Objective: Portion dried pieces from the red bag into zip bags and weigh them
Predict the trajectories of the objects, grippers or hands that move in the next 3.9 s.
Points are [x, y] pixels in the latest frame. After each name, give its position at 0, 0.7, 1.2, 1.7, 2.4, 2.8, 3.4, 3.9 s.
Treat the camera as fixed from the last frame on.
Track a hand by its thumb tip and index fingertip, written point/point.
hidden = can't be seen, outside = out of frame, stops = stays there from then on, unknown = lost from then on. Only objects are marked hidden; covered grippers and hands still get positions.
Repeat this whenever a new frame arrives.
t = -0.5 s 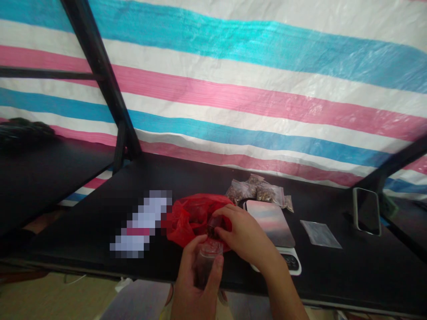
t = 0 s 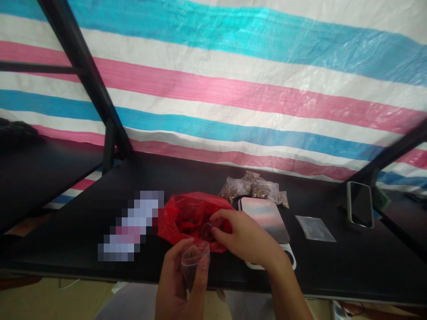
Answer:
small clear plastic cup: [208, 232] [228, 218] [216, 235] [210, 223] [205, 236] [210, 215] [203, 216] [203, 223]
clear zip bag of dried pieces: [195, 268] [236, 276] hidden hidden [203, 256] [204, 269] [189, 267] [188, 265]
left hand: [203, 251]/[191, 243] [248, 263]/[235, 248] unknown
right hand: [215, 229]/[208, 226] [237, 222]/[224, 216] [223, 242]/[213, 236] [217, 221]/[209, 211] [215, 244]/[202, 220] [218, 219]/[207, 213] [205, 220]/[198, 212] [203, 229]/[198, 222]

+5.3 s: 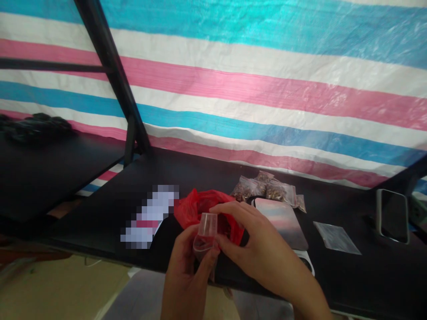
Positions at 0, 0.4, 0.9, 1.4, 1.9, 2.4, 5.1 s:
small clear plastic cup: [207, 227] [216, 207] [209, 214] [199, 214] [202, 214] [208, 212] [227, 226]
clear zip bag of dried pieces: [205, 253] [203, 251] [192, 261] [183, 263] [181, 262] [185, 245] hidden
left hand: [214, 243]/[199, 227] [212, 244]/[197, 229] [203, 244]/[188, 237] [194, 238]/[180, 236] [192, 237]/[178, 236] [193, 234]/[180, 224] unknown
right hand: [217, 235]/[206, 216] [221, 219]/[212, 206] [210, 218]/[206, 213] [200, 216]/[200, 213] [203, 217]/[198, 213] [215, 209]/[207, 209] [232, 232]/[224, 230]

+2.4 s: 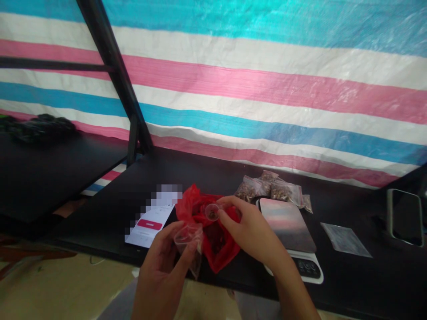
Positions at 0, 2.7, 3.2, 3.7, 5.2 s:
small clear plastic cup: [213, 212] [232, 228] [230, 228] [230, 227] [229, 222]
clear zip bag of dried pieces: [189, 247] hidden hidden [223, 270] [214, 238]
right hand: [220, 210]/[212, 210] [237, 233]/[229, 231] [236, 233]/[227, 227] [238, 225]/[228, 214] [235, 225]/[227, 217]

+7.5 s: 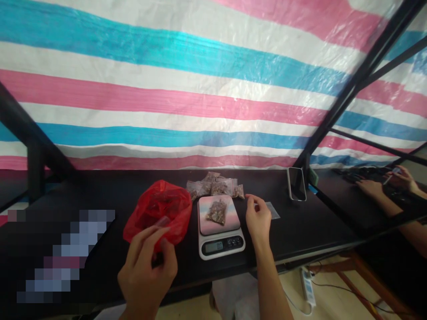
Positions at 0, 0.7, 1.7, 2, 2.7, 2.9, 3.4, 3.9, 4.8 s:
small clear plastic cup: [162, 222] [162, 222] hidden hidden [147, 228] [143, 232] [143, 229] [140, 233] [152, 224]
clear zip bag of dried pieces: [217, 212] [217, 212] [182, 234] [137, 261] [130, 261] [118, 260] [100, 255] [92, 255] [90, 255]
red plastic bag: [159, 213] [159, 213] [159, 213] [159, 213] [159, 213] [159, 213] [144, 221] [139, 223] [139, 228]
left hand: [164, 237]/[171, 229] [168, 250]/[181, 251] [168, 254]/[155, 222] [152, 252]/[157, 251] [139, 251]/[144, 242] [132, 249]/[132, 242] [116, 247]/[111, 244] [106, 247]/[104, 242] [103, 247]/[101, 241]
right hand: [251, 197]/[244, 197] [239, 196]/[233, 197] [188, 209]/[188, 218] [140, 221]/[132, 226] [152, 230]/[149, 225] [148, 230]/[146, 227] [149, 230]/[143, 229] [143, 234]/[137, 231] [153, 225]/[150, 222]

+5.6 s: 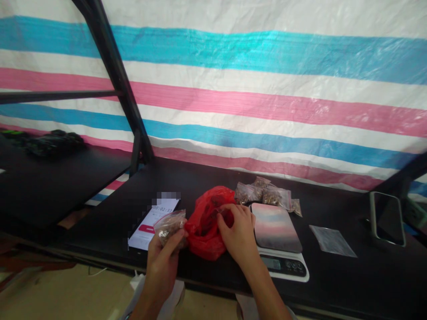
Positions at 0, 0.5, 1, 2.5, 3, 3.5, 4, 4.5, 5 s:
small clear plastic cup: [221, 213] [213, 218] [212, 229] [212, 216] [205, 221] [203, 226] [203, 226] [224, 207] [234, 210]
clear zip bag of dried pieces: [171, 228] [170, 231] [187, 262] [197, 239] [198, 242] [198, 245] [198, 246] [196, 240] [215, 259]
red plastic bag: [210, 221] [208, 220] [220, 223] stops
left hand: [186, 227]/[180, 221] [185, 228]/[181, 222] [198, 255]/[196, 247] [202, 239]/[195, 221] [206, 236]/[196, 221] [208, 237]/[198, 221] [208, 238]/[197, 221] [205, 241]/[194, 221] [225, 266]/[220, 240]
right hand: [221, 215]/[218, 210] [217, 221]/[212, 216] [214, 233]/[209, 229] [221, 220]/[221, 212] [214, 231]/[212, 218] [213, 233]/[210, 219] [212, 233]/[211, 218] [226, 211]/[226, 210] [236, 215]/[234, 212]

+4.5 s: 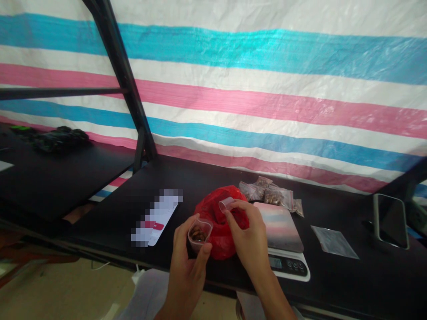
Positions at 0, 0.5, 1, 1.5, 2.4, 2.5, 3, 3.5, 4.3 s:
small clear plastic cup: [226, 205] [236, 209] [228, 225] [224, 230] [203, 230] [205, 231] [211, 225] [213, 225] [219, 215]
clear zip bag of dried pieces: [199, 236] [218, 256] [219, 259] [201, 255] [181, 246] [179, 245] [183, 244] [179, 241] [172, 236]
left hand: [207, 238]/[196, 218] [228, 262]/[223, 237] [223, 256]/[220, 242] [207, 244]/[204, 236] unknown
right hand: [228, 209]/[229, 208] [238, 214]/[236, 210] [231, 231]/[227, 224] [227, 240]/[221, 235] [201, 233]/[198, 227] [203, 235]/[199, 228] [209, 228]/[207, 222] [210, 227]/[208, 223] [226, 218]/[223, 212]

